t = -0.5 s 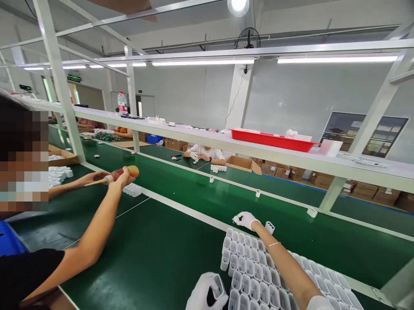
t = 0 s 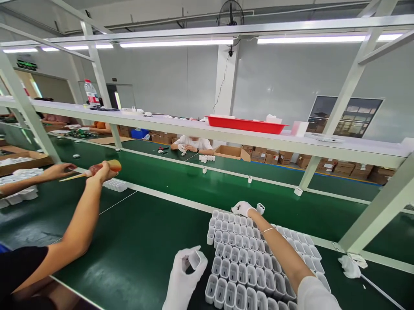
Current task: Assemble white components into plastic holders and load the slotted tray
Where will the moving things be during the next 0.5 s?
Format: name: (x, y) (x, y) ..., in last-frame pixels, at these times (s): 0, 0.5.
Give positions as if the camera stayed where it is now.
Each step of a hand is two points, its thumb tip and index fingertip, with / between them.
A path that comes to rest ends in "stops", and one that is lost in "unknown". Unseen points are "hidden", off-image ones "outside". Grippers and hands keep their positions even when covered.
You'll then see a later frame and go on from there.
white plastic holder: (195, 259) (228, 280)
left hand: (204, 260)/(194, 255) (219, 269)/(214, 255)

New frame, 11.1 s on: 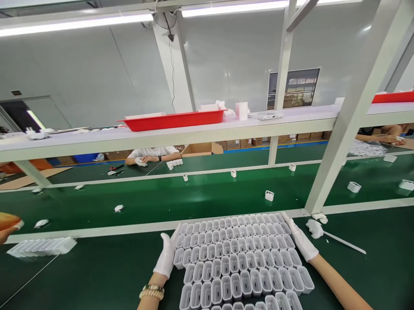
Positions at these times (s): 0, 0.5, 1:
right hand: (284, 215)/(279, 211) (287, 221)/(287, 217) (293, 220)/(293, 216)

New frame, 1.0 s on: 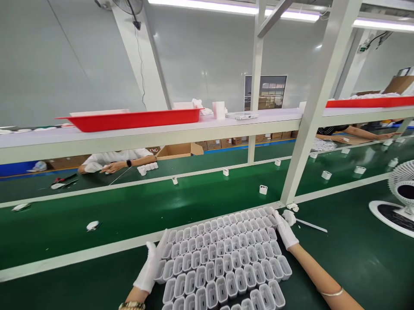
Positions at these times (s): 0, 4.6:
left hand: (167, 252)/(181, 236) (163, 252)/(171, 233)
right hand: (271, 213)/(271, 209) (266, 217)/(262, 213)

